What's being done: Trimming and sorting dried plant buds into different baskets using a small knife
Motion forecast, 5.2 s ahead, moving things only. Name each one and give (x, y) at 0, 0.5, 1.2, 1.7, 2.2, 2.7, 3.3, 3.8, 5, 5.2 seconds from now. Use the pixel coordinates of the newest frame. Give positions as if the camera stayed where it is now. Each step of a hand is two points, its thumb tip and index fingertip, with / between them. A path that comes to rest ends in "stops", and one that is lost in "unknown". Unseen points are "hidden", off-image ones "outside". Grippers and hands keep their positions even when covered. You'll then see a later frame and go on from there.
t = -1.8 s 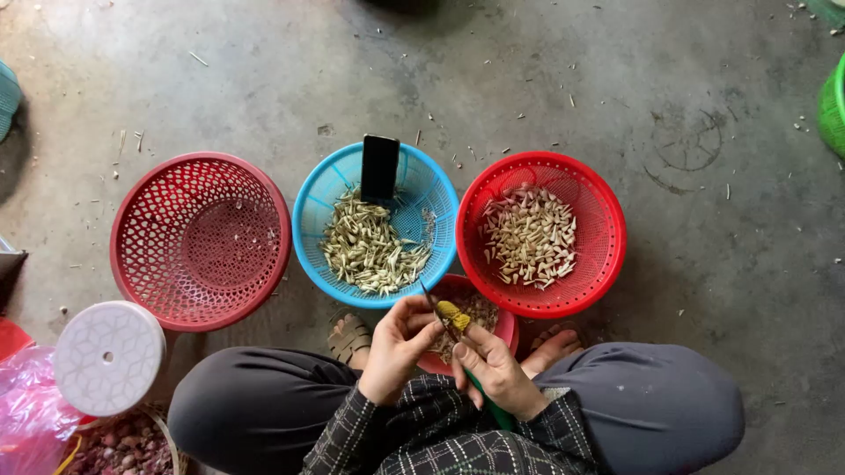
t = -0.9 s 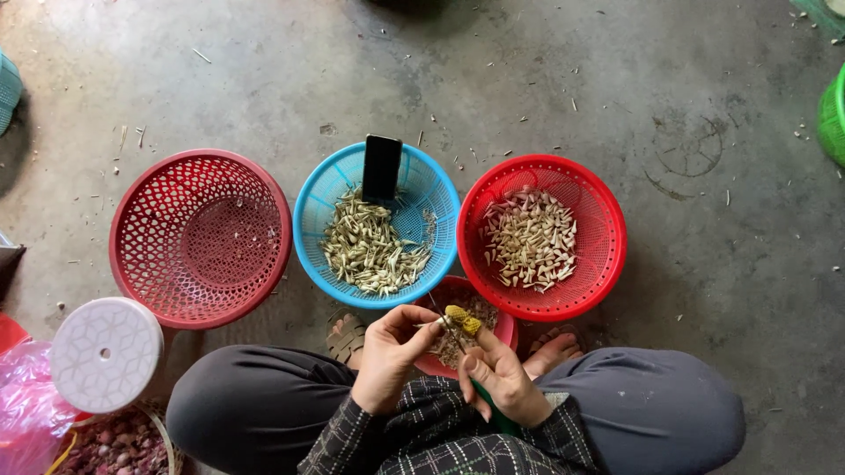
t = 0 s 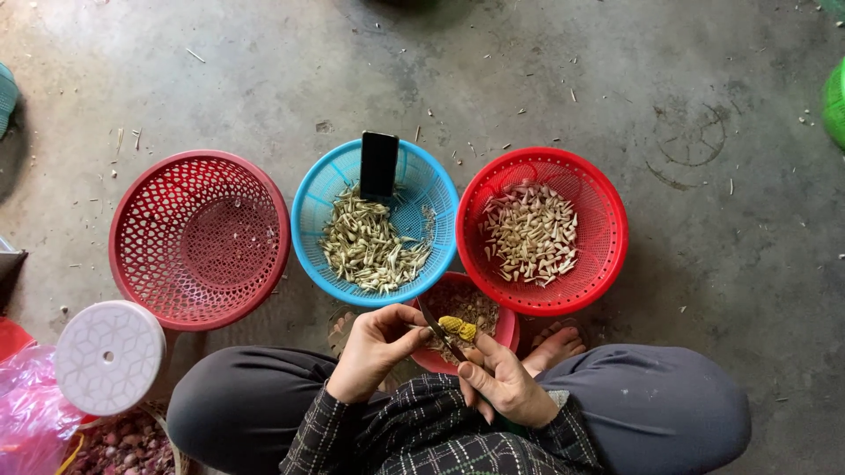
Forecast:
small knife with green handle: (459, 356) (463, 355) (474, 372) (477, 366) (464, 350) (525, 360) (491, 385) (494, 396) (461, 366) (464, 367)
left hand: (423, 335)/(426, 327) (434, 330)/(433, 315) (434, 326)/(434, 311) (435, 327)/(437, 316) (440, 334)/(441, 321) (440, 241)/(445, 246) (381, 242)/(378, 241) (454, 338)/(458, 327) (438, 340)/(439, 322) (439, 337)/(442, 323)
right hand: (463, 369)/(448, 331) (461, 360)/(464, 356) (472, 358)/(459, 320) (473, 350)/(455, 310) (461, 357)/(452, 340) (520, 371)/(511, 371) (495, 403)/(484, 384) (485, 376)/(479, 330) (457, 375)/(453, 345) (457, 374)/(454, 335)

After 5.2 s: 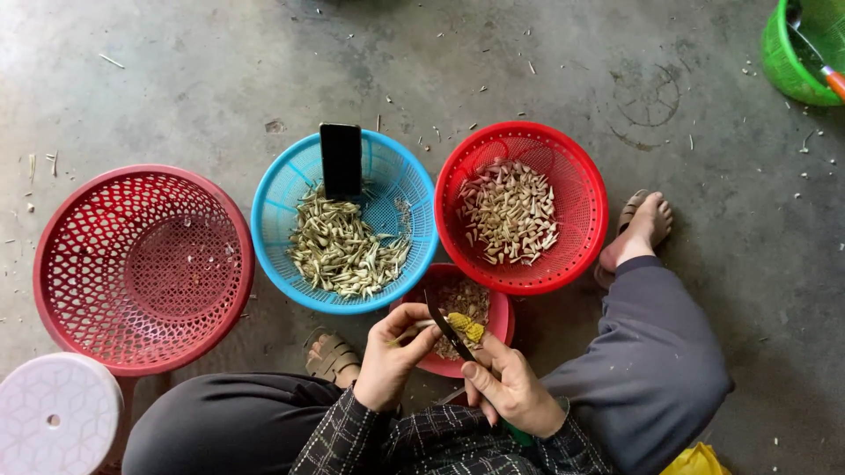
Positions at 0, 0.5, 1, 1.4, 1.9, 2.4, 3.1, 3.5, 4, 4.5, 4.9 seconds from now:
right hand: (464, 369)/(452, 328) (465, 369)/(454, 337) (466, 366)/(458, 324) (467, 366)/(470, 304) (461, 362)/(453, 333) (467, 361)/(458, 341) (465, 367)/(470, 306) (480, 350)/(464, 316) (481, 357)/(471, 320) (467, 360)/(451, 331) (463, 364)/(450, 347)

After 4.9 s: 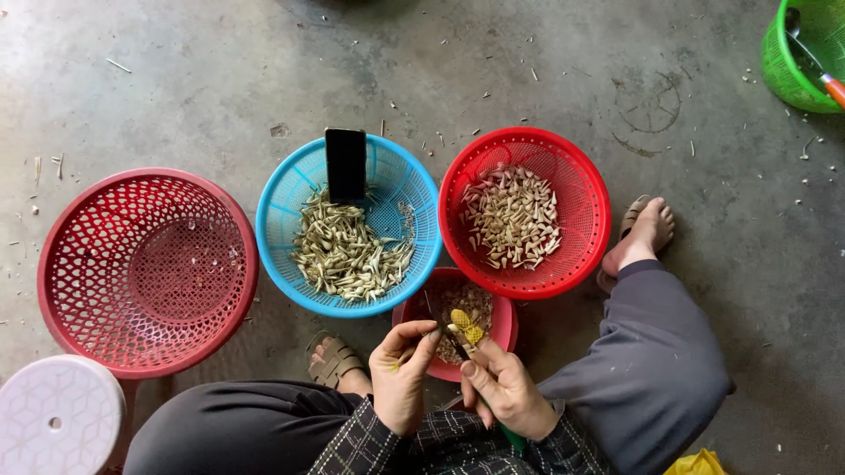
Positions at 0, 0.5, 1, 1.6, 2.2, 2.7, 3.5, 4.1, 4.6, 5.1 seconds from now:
small knife with green handle: (469, 363) (472, 369) (489, 368) (483, 379) (478, 372) (471, 372) (470, 378) (491, 361) (562, 372) (485, 380)
pale dried bud: (449, 327) (448, 326) (448, 329) (445, 325) (445, 327) (442, 328) (447, 342) (473, 332) (500, 258) hidden
left hand: (435, 341)/(432, 328) (430, 339)/(432, 326) (429, 343)/(428, 327) (428, 340)/(428, 327) (432, 341)/(431, 328) (430, 338)/(430, 323) (447, 354)/(443, 314) (471, 347)/(471, 340) (491, 265)/(503, 251) (415, 323)/(422, 301)
right hand: (465, 368)/(452, 351) (470, 368)/(463, 363) (491, 353)/(468, 316) (475, 379)/(482, 304) (467, 361)/(460, 319) (468, 372)/(452, 342) (468, 375)/(448, 339) (491, 369)/(474, 328) (565, 346)/(575, 289) (484, 368)/(475, 351)

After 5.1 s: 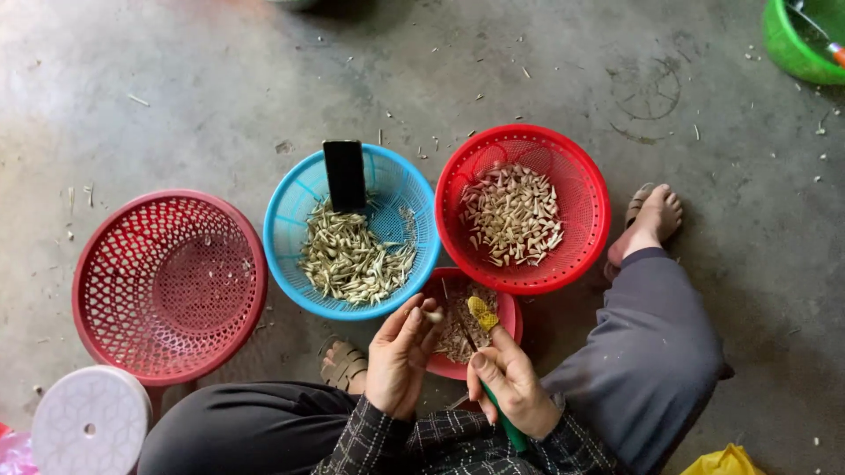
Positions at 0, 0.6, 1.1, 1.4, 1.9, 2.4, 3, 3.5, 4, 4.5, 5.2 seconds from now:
small knife with green handle: (481, 371) (461, 369) (461, 365) (469, 371) (458, 361) (461, 362) (472, 365) stops
pale dried bud: (433, 315) (440, 316) (447, 322) (442, 319) (445, 319) (445, 321) (441, 320) (435, 321) (439, 325) (440, 328) (444, 333)
left hand: (411, 318)/(419, 297) (420, 334)/(430, 316) (429, 338)/(433, 319) (428, 335)/(430, 315) (427, 335)/(429, 320) (425, 335)/(427, 318) (428, 335)/(428, 325) (427, 334)/(427, 318) (431, 337)/(432, 325) (430, 338)/(431, 327) (435, 347)/(437, 334)
right hand: (478, 359)/(472, 343) (461, 369)/(464, 320) (458, 363)/(450, 340) (475, 368)/(478, 322) (455, 367)/(452, 333) (459, 367)/(451, 344) (474, 355)/(450, 326) (469, 360)/(448, 319) (475, 358)/(449, 328) (476, 362)/(450, 330) (471, 362)/(453, 322)

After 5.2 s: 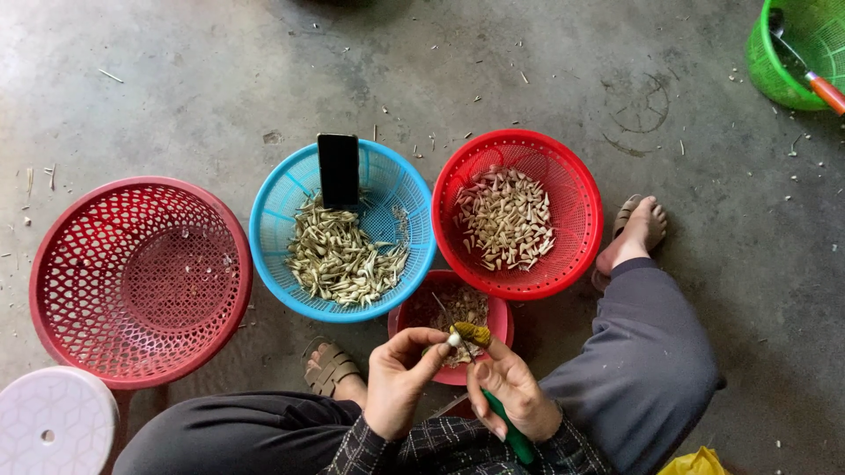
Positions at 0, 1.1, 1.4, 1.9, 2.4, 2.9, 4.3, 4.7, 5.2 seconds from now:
small knife with green handle: (478, 376) (475, 378) (468, 368) (466, 367) (462, 368) (464, 367) (465, 375) (468, 386) (475, 380)
pale dried bud: (453, 339) (455, 331) (454, 328) (453, 328) (447, 323) (445, 330) (441, 335) (439, 337) (435, 328)
left hand: (445, 353)/(445, 340) (439, 343)/(441, 332) (438, 346)/(438, 330) (436, 346)/(433, 333) (431, 345)/(429, 330) (434, 350)/(433, 334) (435, 348)/(429, 332) (433, 348)/(430, 334) (431, 338)/(431, 327)
right hand: (482, 369)/(462, 328) (478, 374)/(468, 341) (467, 375)/(460, 353) (465, 376)/(460, 363) (462, 378)/(460, 363) (458, 375)/(449, 328) (463, 380)/(447, 349) (469, 382)/(452, 339) (473, 370)/(465, 331)

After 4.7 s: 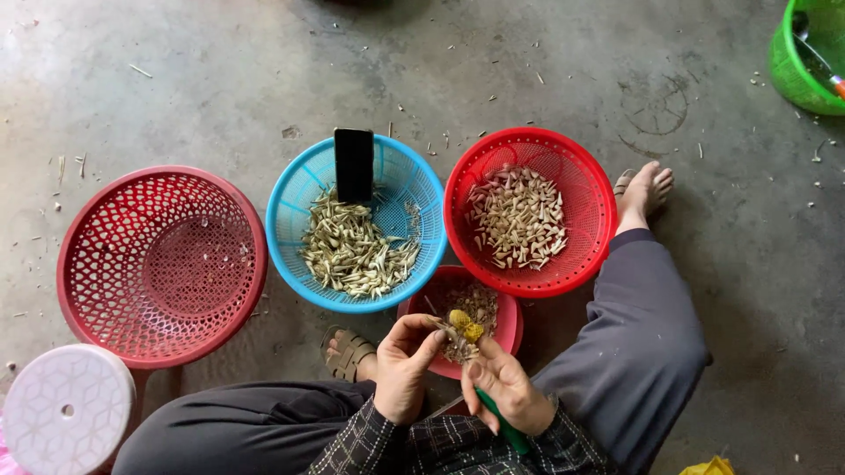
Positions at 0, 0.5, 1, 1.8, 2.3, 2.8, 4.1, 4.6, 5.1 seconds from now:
small knife with green handle: (473, 375) (480, 370) (536, 356) (493, 354) (484, 361) (482, 362) (476, 369) stops
pale dried bud: hidden hidden hidden (436, 247) (452, 312) (454, 314) (451, 319) stops
left hand: (439, 338)/(436, 325) (437, 328)/(437, 317) (508, 314)/(511, 287) (429, 245)/(427, 248) (447, 321)/(447, 310) (451, 327)/(448, 317) (436, 320)/(440, 316) (428, 311)/(431, 313) (430, 314)/(433, 322)
right hand: (473, 371)/(458, 329) (478, 360)/(471, 322) (540, 316)/(547, 283) (489, 330)/(484, 330) (489, 350)/(467, 318) (483, 352)/(462, 319) (476, 359)/(468, 363) (475, 367)/(470, 320) (480, 369)/(480, 324)

